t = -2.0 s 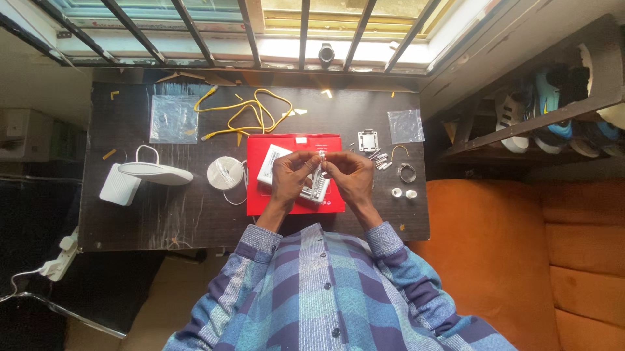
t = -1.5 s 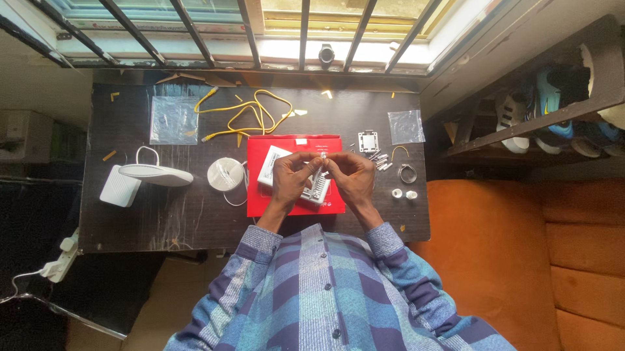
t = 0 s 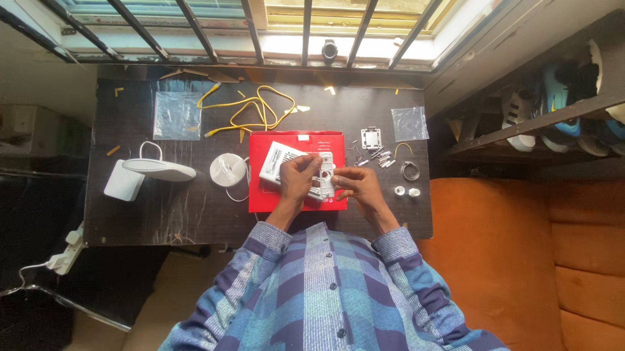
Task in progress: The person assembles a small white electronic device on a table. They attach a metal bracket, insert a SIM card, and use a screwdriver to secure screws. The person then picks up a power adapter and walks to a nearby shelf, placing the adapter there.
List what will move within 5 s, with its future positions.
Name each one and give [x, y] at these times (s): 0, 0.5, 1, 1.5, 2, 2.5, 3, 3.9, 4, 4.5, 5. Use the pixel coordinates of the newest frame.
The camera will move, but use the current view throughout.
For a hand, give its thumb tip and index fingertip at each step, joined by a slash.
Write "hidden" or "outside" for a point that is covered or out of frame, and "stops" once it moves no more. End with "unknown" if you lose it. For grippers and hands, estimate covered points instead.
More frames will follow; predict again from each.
white router device: [293, 171] [293, 171] [297, 172] [290, 170] [302, 158] [299, 152] [292, 151] [282, 149] [281, 150] [294, 153] [308, 160]
white cover plate with round hole: [325, 175] [338, 154] [331, 152] [323, 149] [323, 149] [323, 149] [323, 149] [323, 149] [323, 149] [331, 151] [341, 150]
left hand: [320, 159]/[321, 158] [296, 174]/[294, 169] [283, 186]/[278, 184] [288, 179]/[285, 179] [294, 169]/[281, 153] [298, 168]/[283, 148] [294, 167]/[288, 152] [281, 159]/[278, 150] [286, 162]/[277, 148] [299, 171]/[287, 149] [299, 172]/[300, 142]
right hand: [336, 178]/[332, 174] [345, 154]/[344, 151] [341, 147]/[345, 143] [295, 174]/[305, 160] [302, 172]/[314, 149] [301, 169]/[312, 143] [307, 168]/[325, 133] [305, 180]/[312, 163] [310, 179]/[321, 154] [337, 153]/[348, 147] [351, 153]/[347, 150]

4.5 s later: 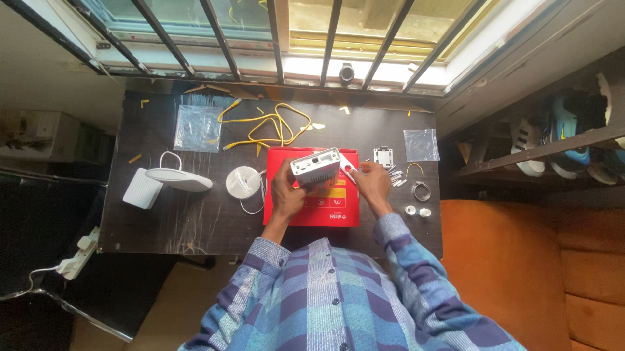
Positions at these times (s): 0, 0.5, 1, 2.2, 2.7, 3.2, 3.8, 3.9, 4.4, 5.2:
white router device: [315, 169] [327, 176] stops
white cover plate with round hole: [348, 168] [359, 167] [348, 156] [329, 155] [329, 157] [323, 163] [325, 162] [325, 163] [327, 164] [336, 149]
left hand: [316, 186]/[306, 164] [317, 187]/[319, 159] [325, 179]/[316, 155] [323, 179]/[315, 157] [322, 178]/[323, 170] [325, 168]/[328, 165] [324, 167]/[327, 168] [323, 167]/[328, 168] [324, 170]/[329, 169] [324, 180]/[309, 149]
right hand: [351, 170]/[361, 165] [365, 171]/[361, 168] [355, 158]/[352, 152] [346, 155]/[341, 149] [344, 156]/[339, 150] [337, 164]/[332, 158] [340, 162]/[336, 156] [341, 162]/[336, 155] [342, 161]/[335, 156] [352, 154]/[348, 146]

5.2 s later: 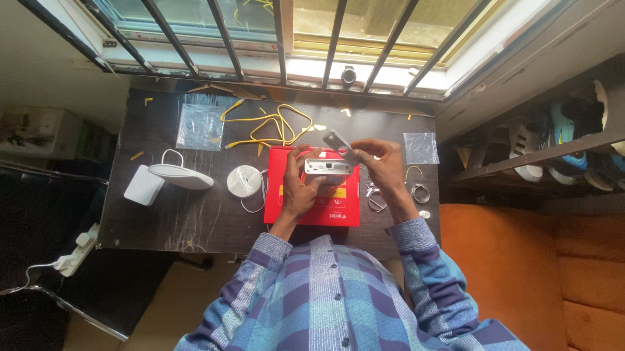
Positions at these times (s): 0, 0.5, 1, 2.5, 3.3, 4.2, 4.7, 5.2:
white cover plate with round hole: [339, 145] [325, 163] [327, 161] [328, 165] [328, 168] [329, 172] stops
left hand: [325, 179]/[311, 147] [326, 176]/[319, 154] [326, 175]/[319, 153] [324, 176]/[320, 154] [315, 167]/[322, 154] [316, 170]/[323, 160] [312, 163]/[323, 161] [312, 162]/[323, 163]
right hand: [354, 153]/[350, 146] [337, 161]/[337, 158] [336, 168]/[336, 167] [328, 171]/[329, 158] [353, 164]/[351, 164] [350, 168]/[348, 170] [350, 170]/[345, 169] [324, 180]/[333, 165]

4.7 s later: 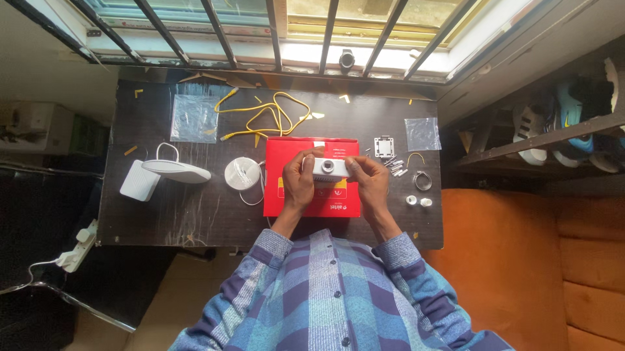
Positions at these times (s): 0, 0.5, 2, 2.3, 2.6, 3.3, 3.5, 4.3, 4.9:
white router device: [328, 175] [327, 174] [326, 180] [326, 184] [327, 173] [326, 170] [328, 168] [334, 163] [328, 157]
white cover plate with round hole: [328, 167] [328, 165] [326, 173] [326, 177] [327, 166] [326, 162] [328, 160] [340, 157] [336, 153]
black screwdriver: hidden hidden hidden hidden hidden hidden hidden [369, 166] [376, 126]
left hand: [310, 155]/[322, 153] [310, 153]/[322, 154] [314, 169]/[321, 166] [315, 180]/[319, 169] [317, 173]/[298, 154] [331, 172]/[315, 156] [332, 168]/[314, 151] [345, 165]/[341, 149] [349, 159]/[342, 147]
right hand: [350, 160]/[345, 159] [324, 173]/[332, 157] [332, 181]/[340, 178] [330, 186]/[341, 184] [332, 178]/[348, 157] [355, 173]/[355, 151] [375, 178]/[376, 176] [366, 169]/[365, 174] [367, 131]/[369, 125]

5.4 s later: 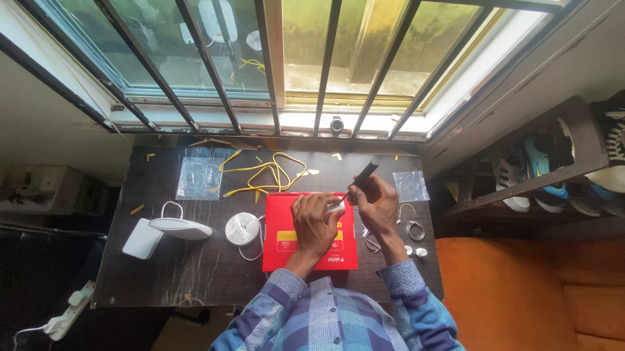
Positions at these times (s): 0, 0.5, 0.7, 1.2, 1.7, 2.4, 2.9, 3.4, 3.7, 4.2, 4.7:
black screwdriver: [361, 178] [354, 182] [356, 182] [351, 193] [347, 199] [345, 202] [352, 206] stops
left hand: [342, 210]/[336, 199] [342, 207]/[337, 197] [341, 208]/[337, 198] [340, 210]/[316, 174] [340, 215]/[323, 183] [343, 216]/[334, 203] [344, 221]/[335, 216] stops
right hand: [352, 188]/[354, 180] [348, 191]/[347, 175] [350, 190]/[348, 163] [351, 186]/[346, 157] [343, 191]/[349, 158] [336, 192]/[342, 175] [348, 201]/[344, 180] [350, 206]/[337, 184] [349, 201]/[343, 175] [351, 206]/[336, 184] [351, 208]/[344, 192]

